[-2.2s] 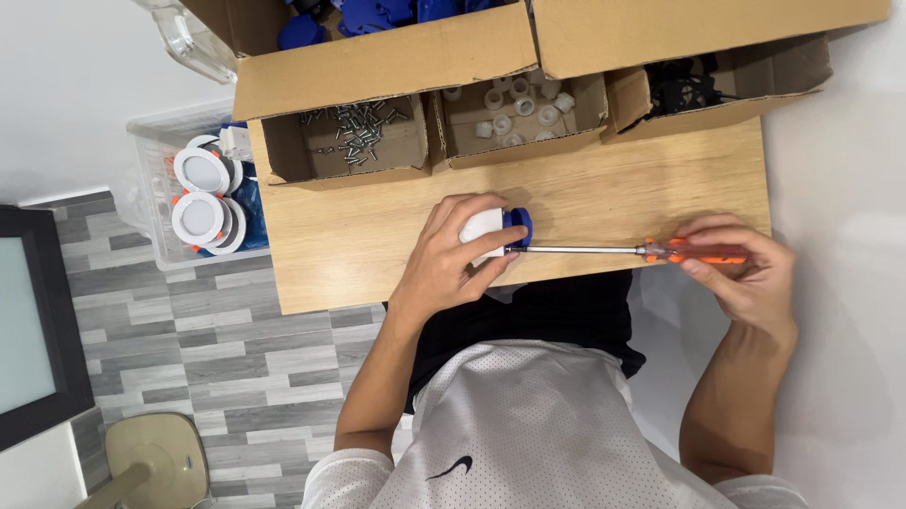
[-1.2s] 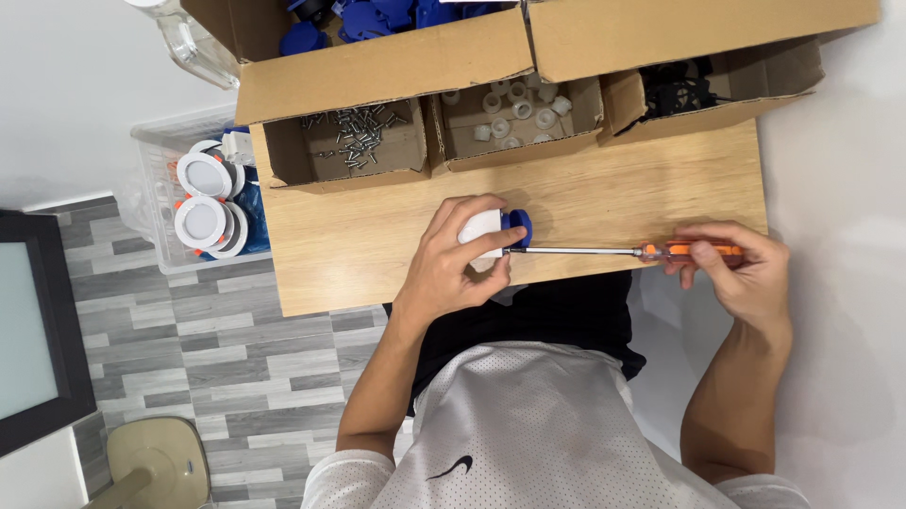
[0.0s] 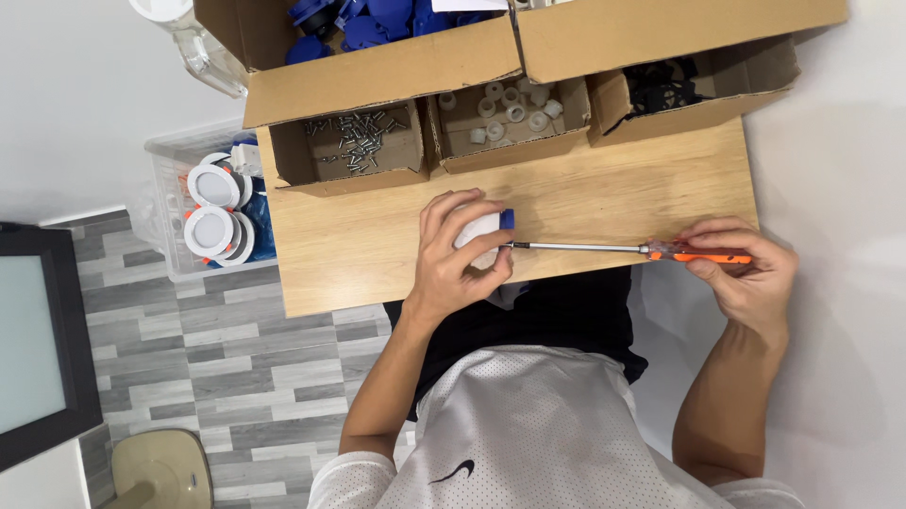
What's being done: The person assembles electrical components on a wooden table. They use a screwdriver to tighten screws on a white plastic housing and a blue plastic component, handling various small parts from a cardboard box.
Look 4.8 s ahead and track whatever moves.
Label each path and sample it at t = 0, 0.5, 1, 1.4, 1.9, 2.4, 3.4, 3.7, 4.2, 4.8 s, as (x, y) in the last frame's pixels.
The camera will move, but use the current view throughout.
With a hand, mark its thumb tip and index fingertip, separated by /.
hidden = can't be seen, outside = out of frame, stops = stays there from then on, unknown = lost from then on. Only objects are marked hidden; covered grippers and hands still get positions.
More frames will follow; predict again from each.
orange-handled screwdriver: (644, 249) (661, 245) (654, 237) (655, 240) (654, 245) (645, 255) (642, 262) (641, 258) (641, 260) (643, 270)
white plastic housing: (480, 236) (476, 230) (476, 230) (479, 232) (483, 261) (487, 254) stops
blue socket with black back: (507, 223) (508, 233) (508, 233) (507, 236) (511, 254) stops
left hand: (509, 242)/(511, 237) (410, 196)/(406, 188) (380, 176)/(379, 184) (510, 253)/(495, 207) (518, 287)/(501, 243) (512, 274)/(508, 246) (510, 269)/(515, 244) stops
right hand: (688, 259)/(697, 245) (709, 262)/(716, 244) (709, 265)/(708, 243) (730, 256)/(724, 247) (737, 249)/(729, 246) (724, 255)/(717, 252) (719, 250)/(702, 255) (721, 248)/(704, 253) (719, 243)/(700, 255) (715, 278)/(708, 267)

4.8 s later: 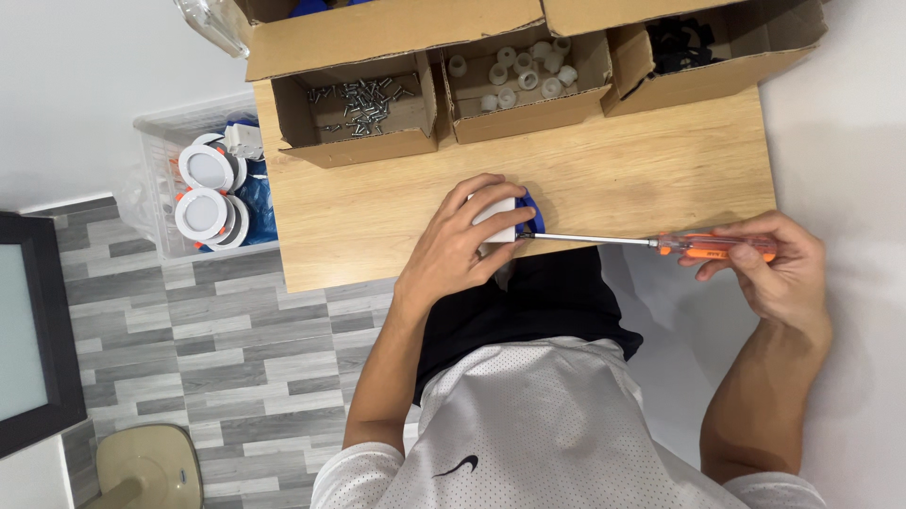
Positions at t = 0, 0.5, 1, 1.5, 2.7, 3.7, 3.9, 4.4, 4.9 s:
right hand: (733, 247)/(724, 238) (716, 231)/(683, 223) (691, 257)/(693, 234) (694, 242)/(692, 227) (696, 230)/(689, 222) (699, 239)/(689, 219) (699, 226)/(686, 223) (691, 254)/(695, 223) (694, 247)/(702, 236)

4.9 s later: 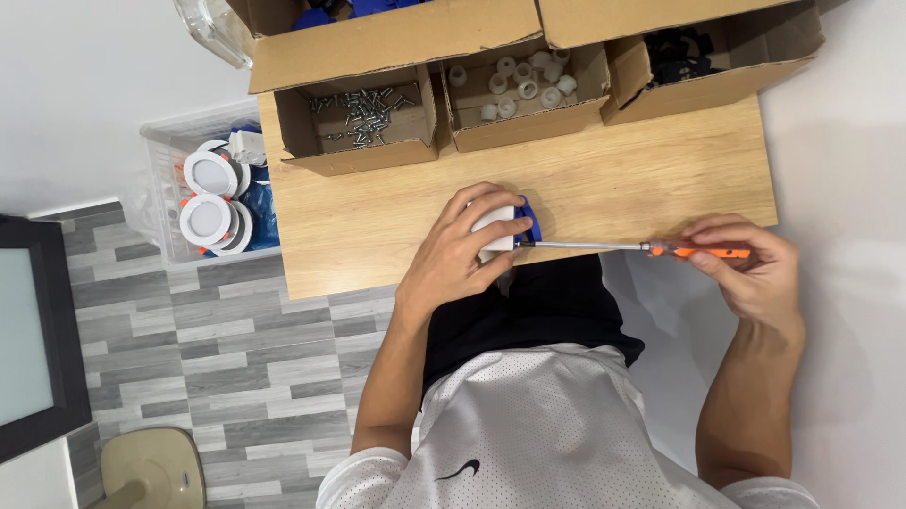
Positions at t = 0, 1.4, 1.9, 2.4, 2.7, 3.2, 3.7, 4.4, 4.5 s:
orange-handled screwdriver: (646, 246) (642, 250) (660, 253) (670, 252) (674, 223) (650, 217) (605, 205) (599, 214) (596, 220)
white plastic housing: (495, 228) (500, 227) (511, 232) (513, 235) (506, 235) (508, 228) (501, 238) stops
blue socket with black back: (527, 222) (530, 225) (536, 226) (537, 232) (538, 235) (530, 228) (518, 231) (513, 239) (513, 242)
left hand: (519, 246)/(530, 225) (517, 245)/(531, 229) (535, 246)/(536, 229) (506, 219)/(499, 213) (396, 115)/(365, 130) (537, 268)/(532, 195) (530, 272)/(525, 203) stops
right hand: (693, 255)/(702, 244) (691, 253)/(696, 238) (706, 269)/(721, 254) (719, 268)/(735, 261) (715, 245)/(732, 241) (685, 230)/(704, 220) (631, 213)/(638, 204) (597, 213)/(609, 188) (589, 218)/(600, 193)

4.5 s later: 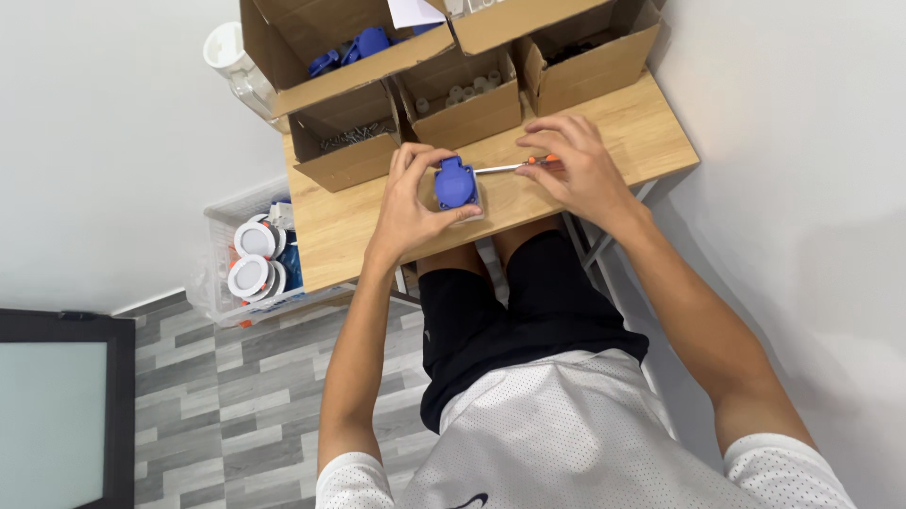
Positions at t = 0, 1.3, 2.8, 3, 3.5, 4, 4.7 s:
orange-handled screwdriver: (521, 165) (530, 161) (568, 61) outside outside outside outside
blue socket with black back: (454, 185) (327, 142) outside outside outside outside outside
left hand: (481, 213)/(454, 155) (329, 181)/(311, 101) (27, 21)/outside outside outside outside outside
right hand: (519, 169)/(519, 145) (580, 74)/(569, 63) (593, 88)/(574, 66) outside outside outside outside

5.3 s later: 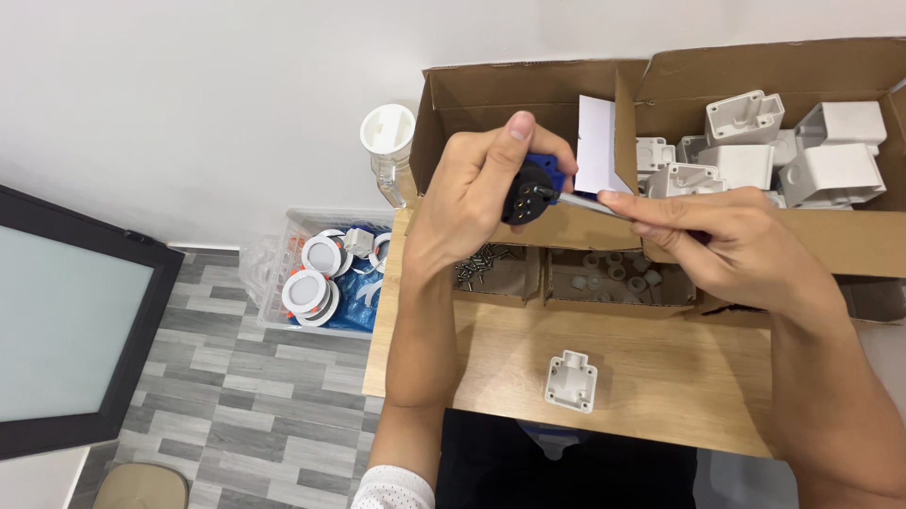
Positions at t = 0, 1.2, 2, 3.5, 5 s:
orange-handled screwdriver: (623, 213) (714, 250) (636, 256) (693, 239) (904, 467)
blue socket with black back: (531, 188) (536, 219) (547, 223) (540, 181) (539, 150)
left hand: (527, 119)/(570, 181) (531, 143)/(584, 211) (544, 158)/(577, 218) (536, 105)/(571, 182) (491, 159)/(561, 86)
right hand: (659, 223)/(618, 202) (684, 217)/(625, 227) (645, 269)/(606, 242) (694, 211)/(601, 206) (751, 505)/(747, 476)

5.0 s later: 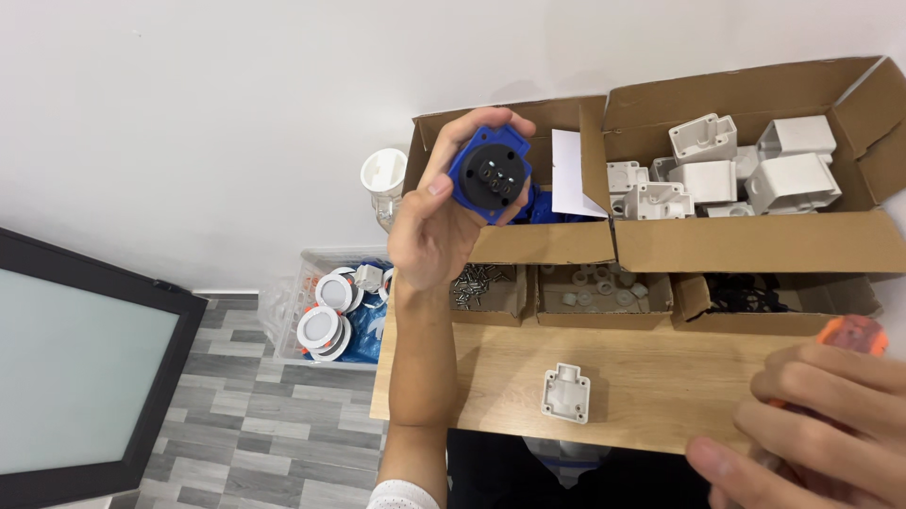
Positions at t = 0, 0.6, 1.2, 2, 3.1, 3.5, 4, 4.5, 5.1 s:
orange-handled screwdriver: (800, 410) (841, 362) (857, 323) (824, 451) (849, 361) (843, 367) (715, 241) (709, 210) (690, 261)
blue socket with black back: (491, 173) (484, 172) (480, 170) (477, 170) (480, 171) (483, 168) (526, 160) (567, 190) (604, 203)
left hand: (449, 182)/(507, 122) (442, 182)/(496, 120) (440, 181)/(491, 119) (436, 180)/(489, 116) (439, 182)/(491, 117) (449, 192)/(491, 116) (549, 205)/(510, 102) (582, 222)/(568, 135) (615, 251)/(633, 149)
right hand: (707, 476)/(695, 444) (758, 474)/(747, 437) (766, 474)/(759, 409) (791, 449)/(776, 372) (796, 459)/(783, 368) (781, 484)/(767, 371) (717, 235)/(700, 208) (688, 200)/(687, 177) (602, 259)/(644, 177)

